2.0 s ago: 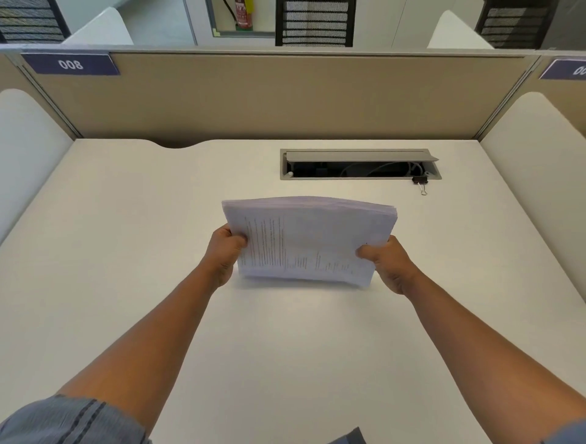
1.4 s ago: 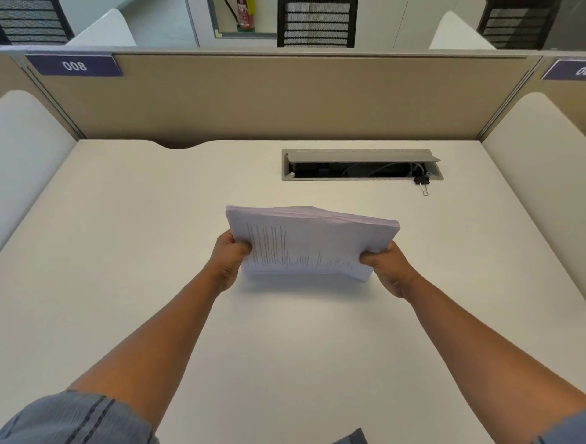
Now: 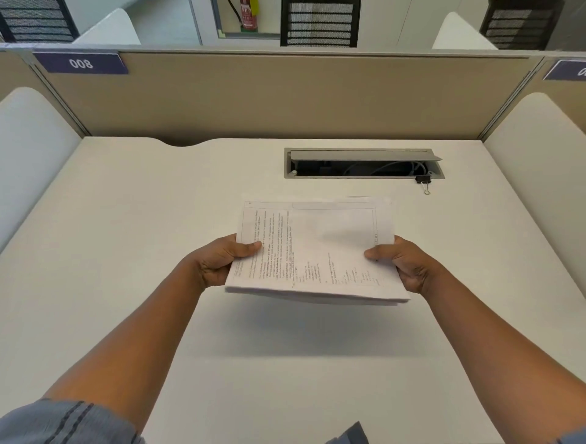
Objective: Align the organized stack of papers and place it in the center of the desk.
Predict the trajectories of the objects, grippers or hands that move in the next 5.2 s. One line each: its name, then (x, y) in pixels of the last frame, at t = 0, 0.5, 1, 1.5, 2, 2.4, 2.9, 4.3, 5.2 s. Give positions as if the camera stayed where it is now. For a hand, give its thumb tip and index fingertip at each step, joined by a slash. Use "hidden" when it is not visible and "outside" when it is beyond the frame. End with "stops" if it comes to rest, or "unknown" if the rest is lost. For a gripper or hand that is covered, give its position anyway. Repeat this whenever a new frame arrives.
stack of printed white papers: (317, 249) (315, 252) (312, 252) (315, 236) (315, 238) (313, 234) (298, 259) (314, 252) (306, 248)
left hand: (263, 251)/(273, 243) (263, 248)/(270, 238) (260, 243)/(268, 237) (262, 248)/(267, 230) (264, 252)/(267, 233) (260, 232)/(262, 227) (254, 230)/(263, 229) (279, 235)/(282, 231) (277, 233)/(270, 234)
right hand: (365, 258)/(354, 244) (367, 260)/(359, 245) (361, 259)/(353, 242) (362, 260)/(354, 238) (363, 262)/(353, 242) (359, 257)/(354, 238) (345, 244)/(347, 223) (346, 246)/(344, 233) (338, 238)/(340, 225)

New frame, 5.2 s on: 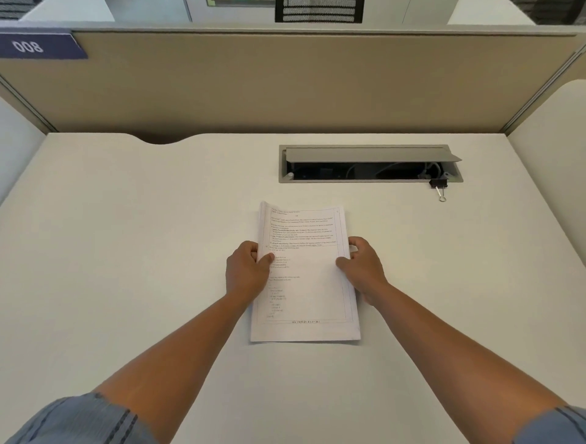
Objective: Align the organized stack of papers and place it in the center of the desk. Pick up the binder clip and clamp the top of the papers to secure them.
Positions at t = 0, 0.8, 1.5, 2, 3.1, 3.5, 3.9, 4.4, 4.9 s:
black binder clip: (439, 185) (439, 185) (439, 185) (439, 185) (430, 192) (402, 215) (344, 240) (299, 275) (308, 289)
left hand: (270, 254)/(263, 254) (266, 257)/(263, 243) (267, 246)/(266, 229) (398, 239)/(399, 219) (423, 195)/(428, 190) (394, 219)/(403, 213) (338, 247)/(346, 235) (294, 282)/(302, 266) (311, 312)/(312, 277)
right hand: (340, 260)/(343, 243) (340, 265)/(339, 245) (363, 257)/(362, 241) (433, 231)/(433, 224) (431, 199)/(432, 202) (400, 225)/(400, 228) (348, 256)/(345, 257) (297, 293)/(299, 296) (307, 309)/(310, 304)

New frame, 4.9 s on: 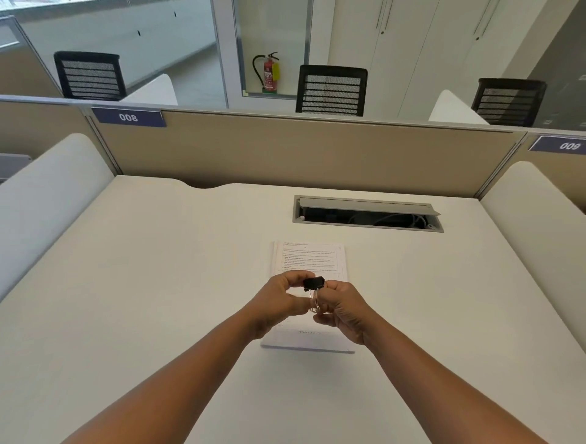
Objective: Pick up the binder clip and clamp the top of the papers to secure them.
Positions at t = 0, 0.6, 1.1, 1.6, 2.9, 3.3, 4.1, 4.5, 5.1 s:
black binder clip: (314, 285) (316, 288) (307, 290) (307, 292) (304, 269) (311, 255) stops
left hand: (315, 303)/(318, 278) (317, 306)/(325, 281) (301, 277)/(304, 284) (303, 285)/(305, 288) (303, 271)/(301, 258) (302, 291)/(303, 266) (291, 274)/(282, 254) (280, 258)/(275, 251) (282, 245)/(286, 254)
right hand: (313, 302)/(315, 299) (319, 302)/(311, 302) (308, 301)/(310, 302) (314, 299)/(315, 302) (307, 258)/(305, 263) (314, 244)/(313, 255) stops

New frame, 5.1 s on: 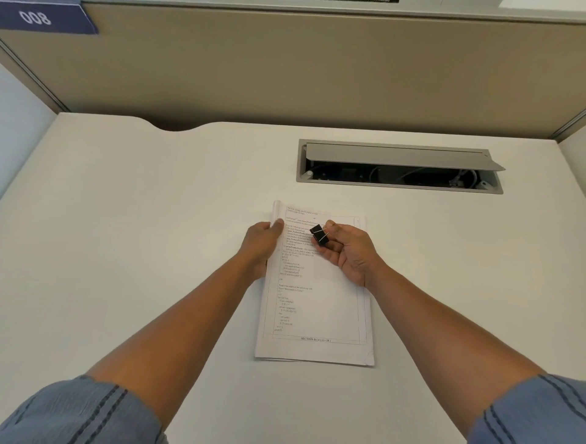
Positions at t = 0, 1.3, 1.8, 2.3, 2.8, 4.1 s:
stack of printed white papers: (317, 282) (322, 290) (321, 291) (321, 293) (321, 294) (303, 235)
black binder clip: (320, 235) (306, 199) (299, 207) (297, 208) (293, 206) (252, 158)
left hand: (281, 221)/(286, 232) (284, 218)/(292, 237) (287, 218)/(298, 234) (288, 218)/(300, 232) (285, 215)/(301, 230) (269, 254)/(274, 242)
right hand: (325, 224)/(321, 230) (303, 182)/(306, 183) (294, 194)/(296, 190) (291, 195)/(294, 192) (282, 199)/(295, 177) (325, 239)/(324, 225)

